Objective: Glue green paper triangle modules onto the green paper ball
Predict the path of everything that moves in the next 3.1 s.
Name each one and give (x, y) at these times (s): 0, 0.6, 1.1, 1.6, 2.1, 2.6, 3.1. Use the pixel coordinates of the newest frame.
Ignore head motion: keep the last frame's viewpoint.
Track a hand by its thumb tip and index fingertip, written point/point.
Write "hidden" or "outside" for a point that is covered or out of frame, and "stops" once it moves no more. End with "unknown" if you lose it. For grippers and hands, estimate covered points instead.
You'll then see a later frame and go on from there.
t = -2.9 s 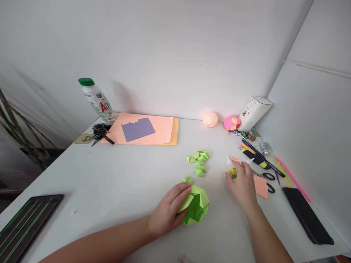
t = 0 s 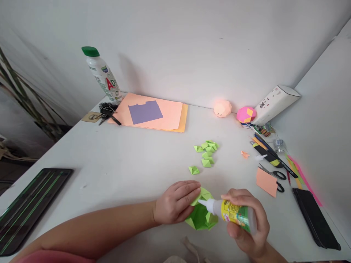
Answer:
glue bottle with yellow-green label: (231, 213) (231, 213) (231, 213) (231, 213) (231, 214) (238, 204) (234, 166)
left hand: (193, 206)/(204, 190) (193, 207)/(204, 190) (192, 206)/(203, 189) (192, 206)/(203, 189) (192, 206)/(203, 190) (191, 201)/(202, 189) (188, 194)/(198, 188)
right hand: (232, 231)/(234, 203) (231, 232)/(232, 204) (230, 230)/(233, 204) (229, 232)/(233, 205) (228, 228)/(232, 203) (248, 212)/(240, 194) (230, 170)/(235, 176)

